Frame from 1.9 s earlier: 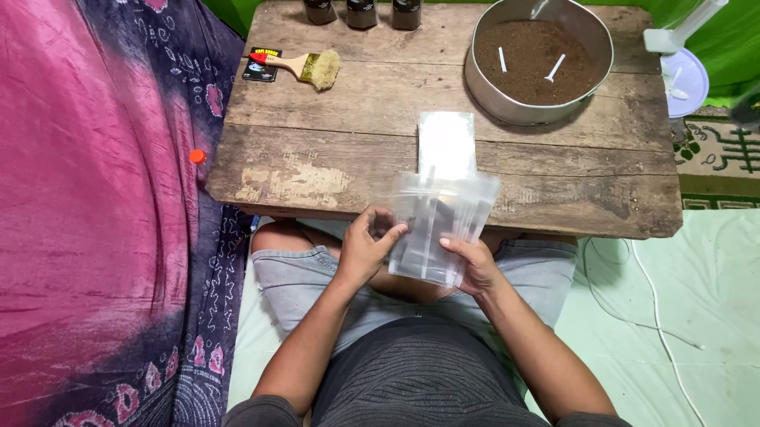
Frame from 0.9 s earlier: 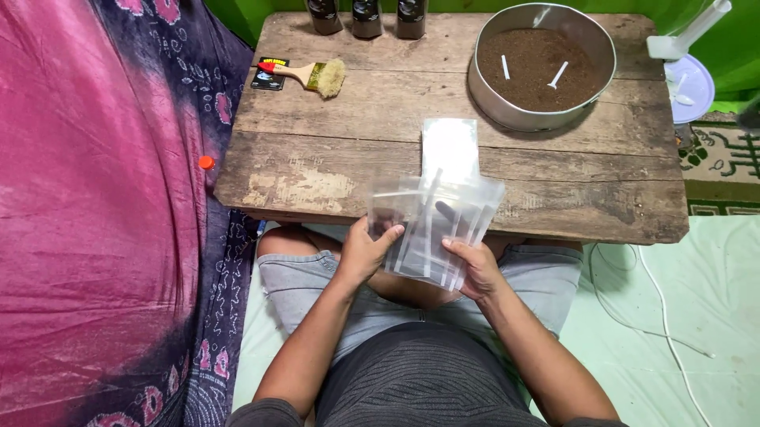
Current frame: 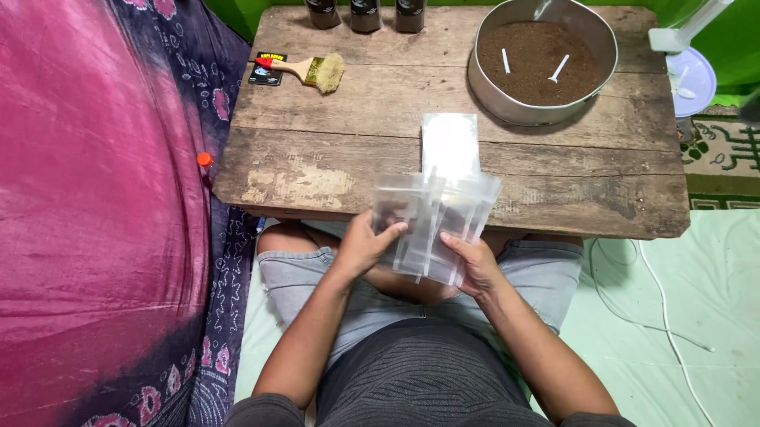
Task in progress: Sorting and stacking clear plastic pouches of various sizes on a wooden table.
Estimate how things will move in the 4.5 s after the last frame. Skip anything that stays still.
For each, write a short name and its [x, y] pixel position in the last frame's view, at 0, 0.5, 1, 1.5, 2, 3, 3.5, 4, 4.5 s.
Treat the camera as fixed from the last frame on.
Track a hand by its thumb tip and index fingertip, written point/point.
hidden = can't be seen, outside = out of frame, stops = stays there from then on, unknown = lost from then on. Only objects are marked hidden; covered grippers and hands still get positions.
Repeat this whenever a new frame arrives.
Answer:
stack of small clear plastic pouches: [404, 222] [375, 205] [378, 209] [418, 225] [363, 195] [413, 230] [372, 197] [408, 224] [381, 210]
left hand: [411, 229]/[400, 225] [376, 208]/[372, 204] [374, 211]/[368, 207] [424, 223]/[391, 182] [357, 188]/[358, 186] [415, 230]/[412, 211] [365, 197]/[367, 194] [409, 219]/[406, 209] [388, 204]/[387, 198]
right hand: [444, 238]/[442, 227] [452, 234]/[450, 197] [449, 234]/[446, 198] [450, 241]/[444, 223] [446, 237]/[446, 221] [446, 241]/[445, 230] [453, 239]/[451, 195] [430, 237]/[432, 224] [446, 232]/[445, 204]

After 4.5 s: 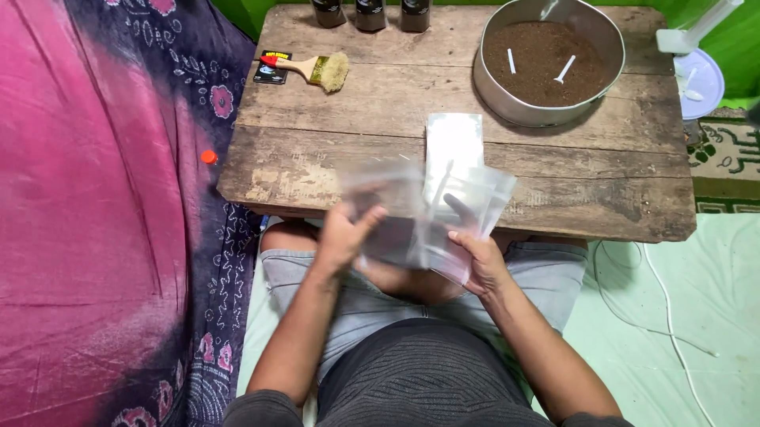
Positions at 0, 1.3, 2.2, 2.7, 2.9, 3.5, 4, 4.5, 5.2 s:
bunch of large clear plastic pouches: [465, 223] [467, 230] [465, 225] [471, 225] [438, 194] [424, 130] [462, 123] [477, 160] [485, 155]
stack of small clear plastic pouches: [382, 211] [401, 225] [393, 216] [352, 172] [337, 155] [307, 143] [337, 148] [369, 166] [364, 163]
left hand: [390, 205]/[388, 199] [410, 219]/[405, 214] [385, 208]/[384, 201] [348, 169]/[351, 161] [333, 153]/[334, 147] [299, 148]/[301, 138] [322, 160]/[327, 146] [359, 164]/[367, 155] [342, 176]/[334, 150]
right hand: [448, 233]/[447, 205] [446, 230]/[441, 211] [454, 236]/[456, 213] [457, 239]/[459, 200] [423, 204]/[425, 167] [416, 139]/[423, 140] [447, 137]/[458, 134] [499, 158]/[520, 107] [399, 167]/[397, 151]

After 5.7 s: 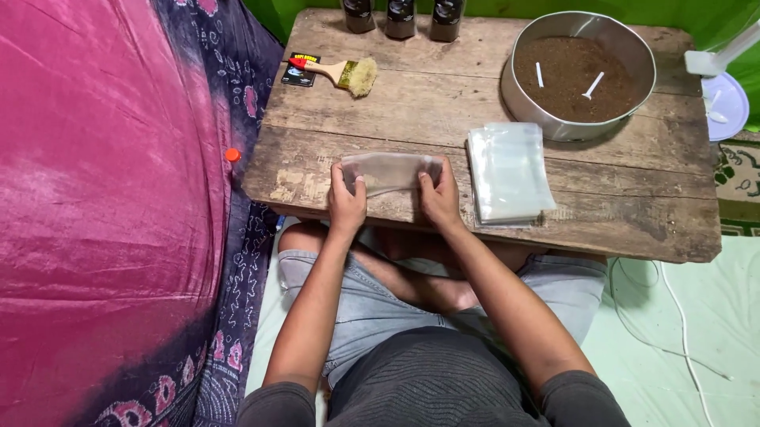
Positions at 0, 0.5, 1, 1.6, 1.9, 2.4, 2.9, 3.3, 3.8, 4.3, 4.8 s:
stack of small clear plastic pouches: [389, 170] [388, 179] [401, 182] stops
bunch of mixed clear plastic pouches: hidden hidden hidden [517, 170] [543, 174] [495, 263] [495, 262] [482, 261] [499, 261] [485, 262] [467, 285]
bunch of small clear plastic pouches: hidden hidden hidden hidden hidden hidden [431, 244] [436, 250] [414, 239] [410, 234] [438, 278]
left hand: [361, 180]/[353, 166] [364, 186]/[349, 156] [357, 181]/[352, 161] [498, 199]/[482, 175] [505, 197]/[488, 175] [481, 264]/[456, 231] [433, 258]/[422, 226] [449, 257]/[443, 248] [415, 243]/[407, 234] [418, 236]/[411, 233] [422, 280]/[439, 277]
right hand: [420, 175]/[422, 165] [420, 174]/[426, 152] [518, 181]/[527, 161] [532, 191]/[538, 178] [560, 199]/[565, 186] [496, 280]/[493, 275] [475, 260]/[480, 258] [483, 269]/[483, 267] [492, 263]/[491, 262] [487, 274]/[469, 235] [473, 303]/[442, 279]

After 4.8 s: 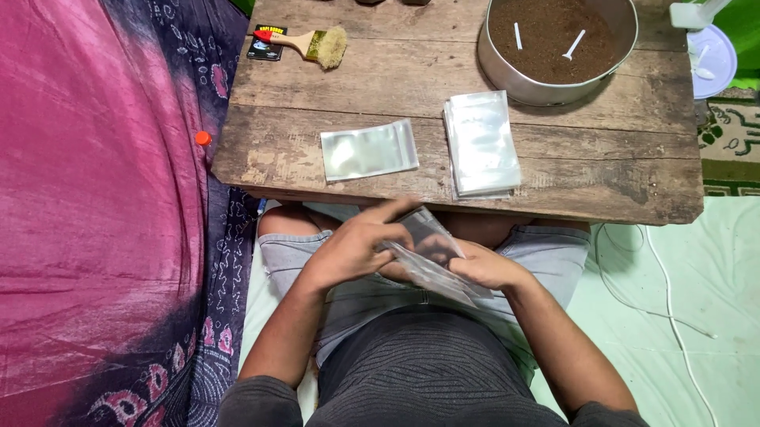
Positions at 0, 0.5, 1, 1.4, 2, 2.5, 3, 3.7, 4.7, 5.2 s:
bunch of mixed clear plastic pouches: [442, 255] [486, 201] [525, 196] [479, 220] [475, 220] [471, 243] [472, 229] [506, 130] hidden hidden
bunch of small clear plastic pouches: [410, 249] [402, 210] [426, 225] [420, 215] [388, 204] [399, 226] [411, 231] [390, 214] [464, 240] [465, 232]
left hand: [394, 253]/[409, 248] [411, 210]/[409, 209] [430, 235]/[425, 229] [432, 224]/[421, 219] [397, 207]/[390, 200] [411, 226]/[405, 225] [419, 232]/[409, 227] [385, 219]/[385, 210] [438, 258]/[444, 264] [431, 244]/[437, 245]
right hand: [450, 273]/[419, 251] [495, 261]/[475, 186] [509, 211]/[507, 172] [463, 224]/[464, 211] [469, 224]/[453, 194] [453, 247]/[444, 220] [440, 235]/[446, 216] [517, 120]/[570, 61] [474, 235]/[466, 160] [475, 223]/[473, 162]

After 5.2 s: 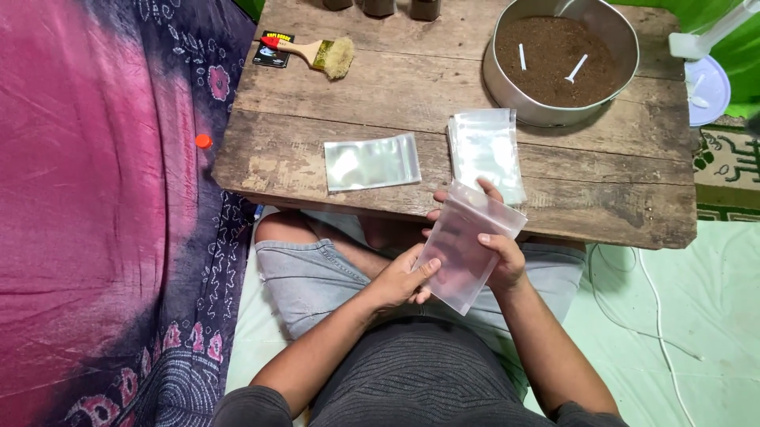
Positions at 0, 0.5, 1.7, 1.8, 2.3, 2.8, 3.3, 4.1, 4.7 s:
stack of small clear plastic pouches: [372, 163] [372, 163] hidden hidden [375, 156] [376, 145] [379, 157] stops
bunch of small clear plastic pouches: [469, 248] [466, 248] [379, 157] [379, 155] [376, 155] hidden hidden hidden hidden
left hand: [433, 257]/[438, 258] [435, 260]/[438, 258] [346, 154]/[335, 146] [348, 153]/[333, 142] [347, 155]/[329, 139] [355, 156]/[343, 138] [350, 165]/[331, 134] [451, 182]/[449, 163] [480, 183]/[470, 150]
right hand: [482, 241]/[483, 179] [477, 232]/[468, 180] [410, 146]/[411, 125] [408, 145]/[410, 126] [403, 145]/[414, 115] [404, 158]/[408, 137] [409, 162]/[418, 144] [518, 155]/[533, 151] [518, 165]/[524, 155]

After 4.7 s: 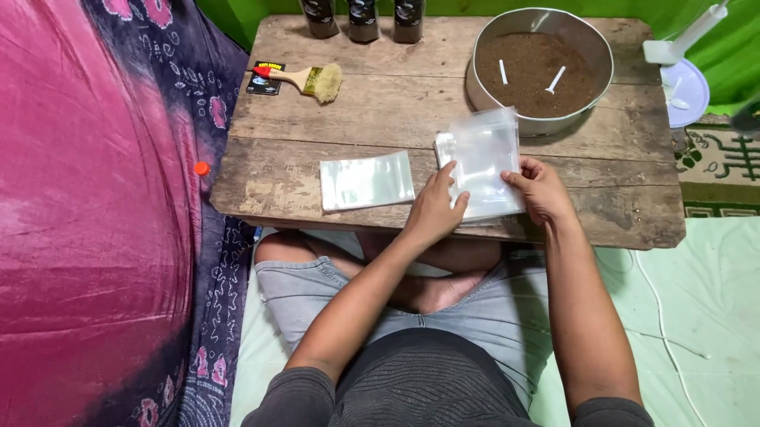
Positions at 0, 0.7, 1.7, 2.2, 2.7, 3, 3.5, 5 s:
handful of clear plastic pouches: [484, 164] [490, 236] [442, 253] [456, 249] [458, 246] [474, 241] [450, 255] [435, 260]
left hand: [464, 194]/[452, 163] [478, 243]/[461, 225] [408, 250]/[397, 237] [361, 227]/[351, 226] [381, 220]/[381, 219] [404, 242]/[406, 235] [399, 264]/[406, 258] [397, 242]/[390, 230]
right hand: [500, 174]/[505, 164] [490, 246]/[472, 213] [437, 265]/[437, 255] [438, 255]/[438, 236] [442, 265]/[436, 227] [456, 253]/[460, 209] [452, 264]/[454, 256] [437, 276]/[434, 242]

